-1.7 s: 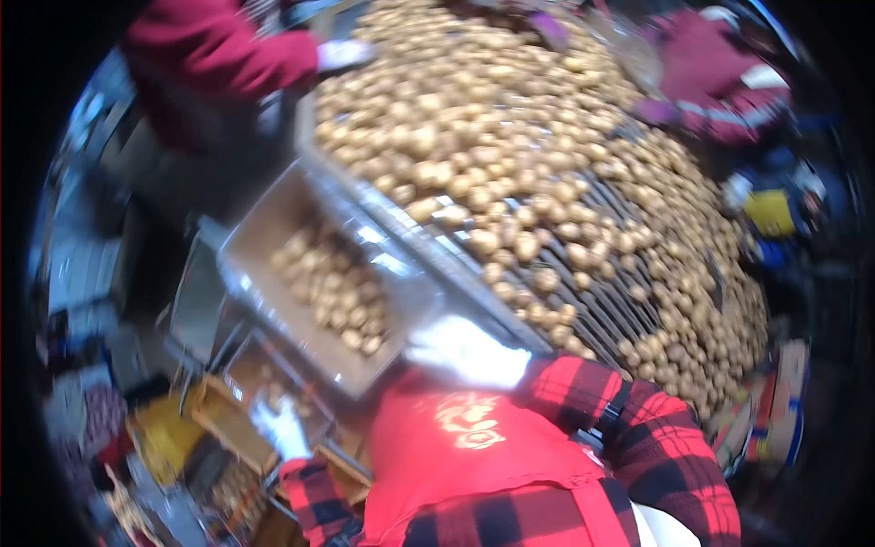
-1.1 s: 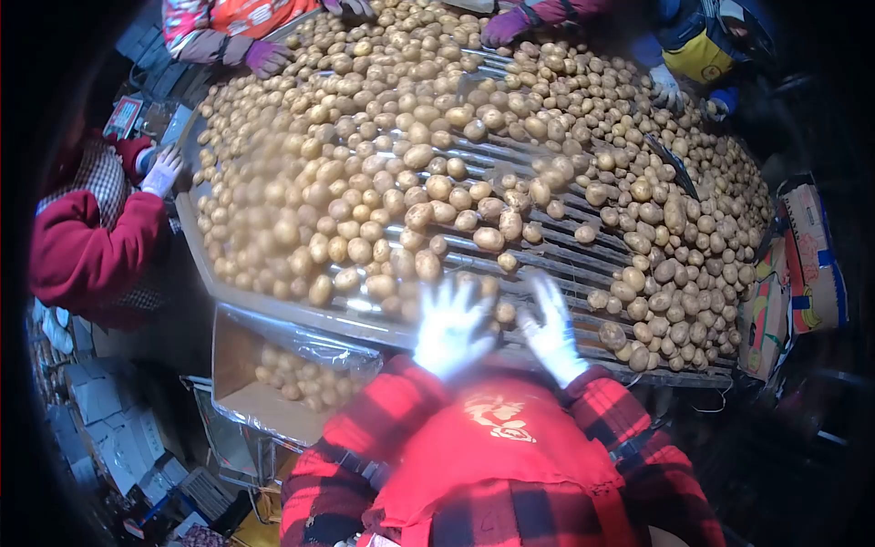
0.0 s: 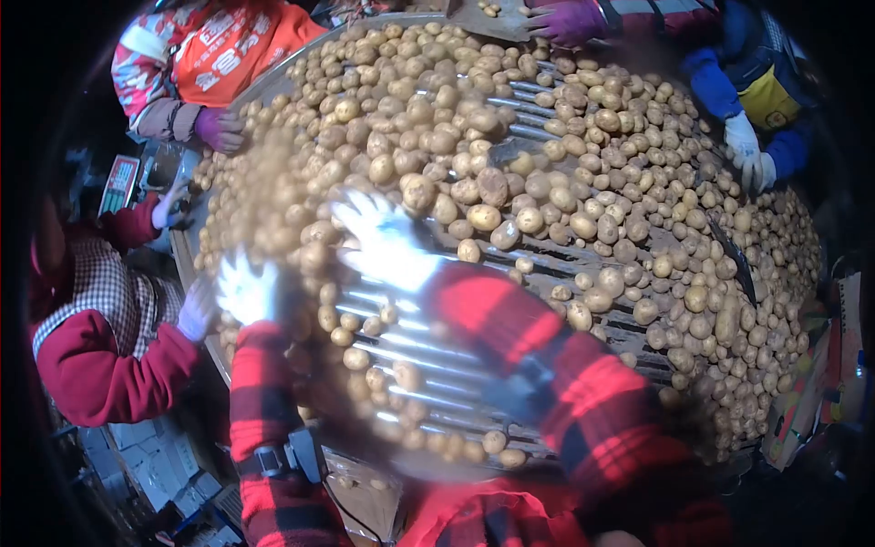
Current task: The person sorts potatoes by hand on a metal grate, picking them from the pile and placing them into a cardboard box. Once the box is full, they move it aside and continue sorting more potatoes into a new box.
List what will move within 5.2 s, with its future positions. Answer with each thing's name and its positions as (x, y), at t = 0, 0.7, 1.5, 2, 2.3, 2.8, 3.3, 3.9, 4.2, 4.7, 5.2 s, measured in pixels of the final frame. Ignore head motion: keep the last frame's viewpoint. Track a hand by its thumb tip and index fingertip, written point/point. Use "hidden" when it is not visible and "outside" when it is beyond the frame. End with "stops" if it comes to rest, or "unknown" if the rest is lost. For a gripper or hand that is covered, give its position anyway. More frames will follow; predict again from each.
handful of small potatoes: hidden hidden hidden hidden hidden hidden hidden (540, 400) (532, 427) (505, 419) (484, 450)
left hand: (274, 268)/(249, 243) (556, 167)/(540, 150) (432, 364)/(424, 323) (414, 434)/(404, 410) (405, 434)/(396, 409) (411, 432)/(405, 411) (519, 416)/(532, 409) (521, 389)/(553, 381) (537, 414)/(555, 393) (490, 390)/(519, 386) (476, 426)/(506, 400)
right hand: (344, 255)/(332, 205) (596, 154)/(612, 134) (517, 382)/(508, 343) (514, 407)/(522, 367) (432, 473)/(413, 445) (554, 329)/(579, 293) (552, 326)/(561, 303) (559, 395)/(546, 360) (556, 302)/(561, 264) (510, 367)/(500, 341) (520, 416)/(510, 394)

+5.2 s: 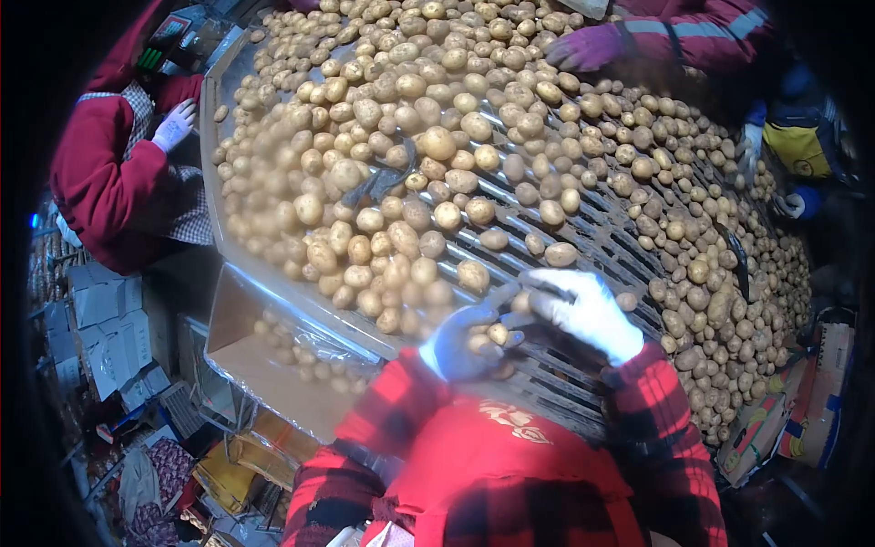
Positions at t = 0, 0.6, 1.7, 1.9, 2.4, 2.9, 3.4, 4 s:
handful of small potatoes: (488, 336) (472, 299) (486, 262) (484, 263) (460, 270) (410, 286) (448, 273) (531, 252)
left hand: (489, 304)/(522, 289) (461, 261)/(478, 273) (459, 243)/(493, 226) (469, 253)/(493, 236) (427, 240)/(459, 241) (368, 270)/(407, 243) (410, 250)/(445, 231) (515, 246)/(547, 239)
right hand: (537, 302)/(530, 280) (555, 235)/(575, 202) (498, 274)/(507, 240) (531, 227)/(532, 190) (533, 205)/(531, 176) (483, 255)/(481, 240) (482, 222)/(475, 198) (630, 232)/(647, 237)

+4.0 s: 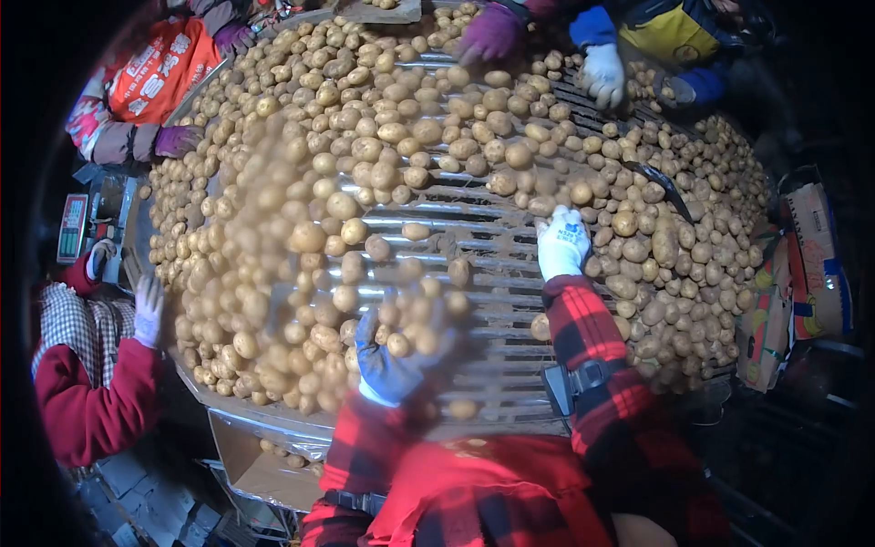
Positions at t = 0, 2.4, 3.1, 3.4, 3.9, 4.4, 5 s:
handful of small potatoes: (414, 320) (250, 513) hidden hidden hidden hidden hidden
left hand: (395, 323)/(425, 298) (251, 507)/(251, 501) (487, 373)/(497, 352) (354, 290)/(353, 263) (325, 348)/(318, 330) (406, 289)/(404, 266) (384, 319)/(387, 295)
right hand: (535, 221)/(556, 217) (388, 470)/(362, 452) (552, 407)/(559, 387) (541, 346)/(574, 306) (507, 158)/(522, 133) (431, 325)/(420, 287) (403, 200)/(395, 191)

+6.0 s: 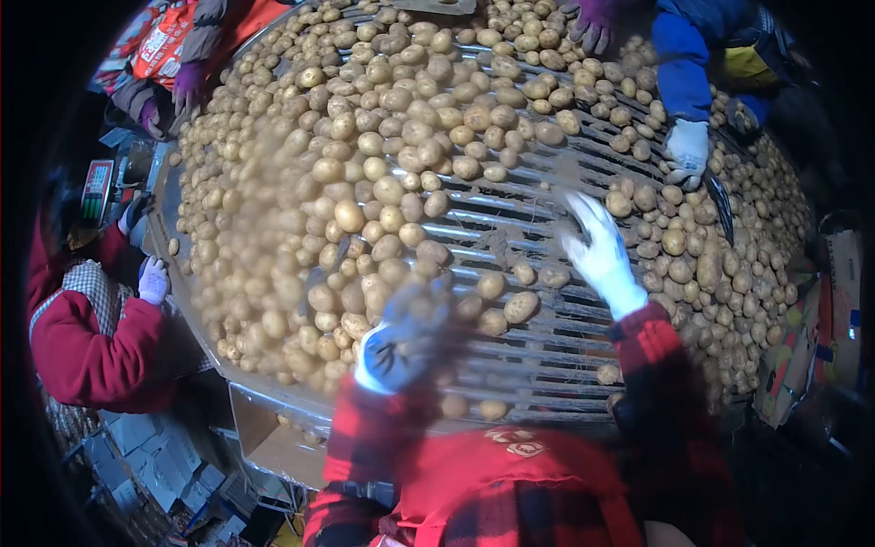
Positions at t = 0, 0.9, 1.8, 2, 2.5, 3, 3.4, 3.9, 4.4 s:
large oblong potato: (708, 269) hidden (707, 241) (700, 233) stops
handful of small potatoes: (418, 312) (436, 355) (474, 370) (495, 378) (478, 390) (486, 390) (521, 368) (510, 332) (472, 306)
left hand: (413, 330)/(413, 282) (412, 320)/(432, 321) (469, 346)/(477, 327) (482, 342)/(505, 330) (465, 360)/(481, 352) (483, 358)/(497, 339) (525, 338)/(545, 314) (493, 304)/(523, 288) (437, 288)/(460, 257)
right hand: (553, 241)/(558, 200) (710, 244)/(733, 237) (605, 239)/(644, 211) (539, 284)/(563, 238) (596, 330)/(607, 304) (654, 200)/(647, 180) (634, 204)/(631, 190) (593, 193)/(594, 189) (519, 251)/(505, 220)

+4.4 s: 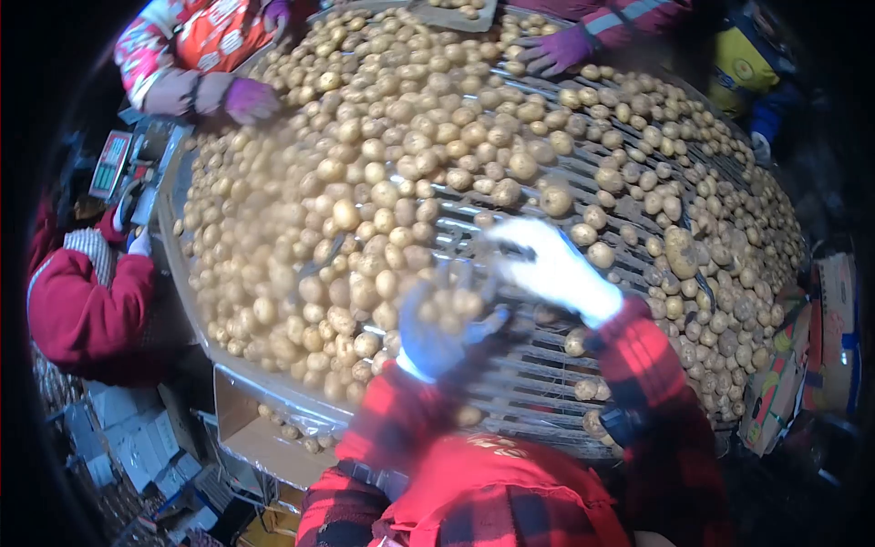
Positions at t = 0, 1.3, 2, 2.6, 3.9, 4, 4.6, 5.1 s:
large oblong potato: (681, 253) (681, 253) (681, 253) (681, 253) (423, 433) (341, 465) hidden hidden
handful of small potatoes: (451, 306) (523, 352) (517, 314) (543, 338) (360, 488) (341, 522) outside hidden
left hand: (419, 286)/(443, 259) (504, 316)/(541, 318) (493, 292)/(522, 277) (531, 303)/(558, 309) (339, 475)/(354, 468) (327, 520)/(340, 504) outside (219, 480)/(219, 470)
right hand: (498, 255)/(488, 227) (557, 319)/(552, 289) (603, 217)/(590, 198) (604, 296)/(621, 262) (439, 389)/(408, 393) (336, 443)/(347, 421) (333, 524)/(313, 530) (407, 509)/(388, 496)

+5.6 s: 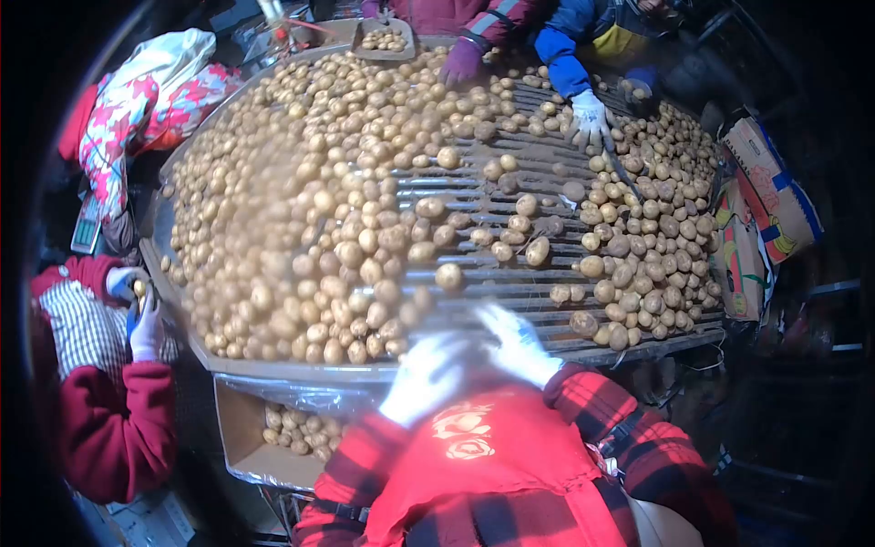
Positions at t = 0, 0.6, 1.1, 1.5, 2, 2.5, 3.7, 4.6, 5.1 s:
dark brown potato: (547, 226) (547, 226) (547, 226) (547, 226) (482, 219) (413, 219) (355, 333) hidden hidden
left hand: (457, 366)/(471, 346) (458, 321)/(464, 300) (357, 250)/(357, 240) (333, 256)/(327, 236) (378, 324)/(377, 301) (370, 259)/(390, 246) (351, 348)/(361, 325) outside (377, 371)/(341, 346)
right hand: (481, 343)/(476, 309) (472, 298)/(487, 246) (388, 227)/(384, 208) (442, 241)/(434, 204) (470, 248)/(474, 216) (423, 231)/(413, 205) (361, 324)/(346, 309) (354, 384)/(342, 380) (485, 329)/(473, 284)

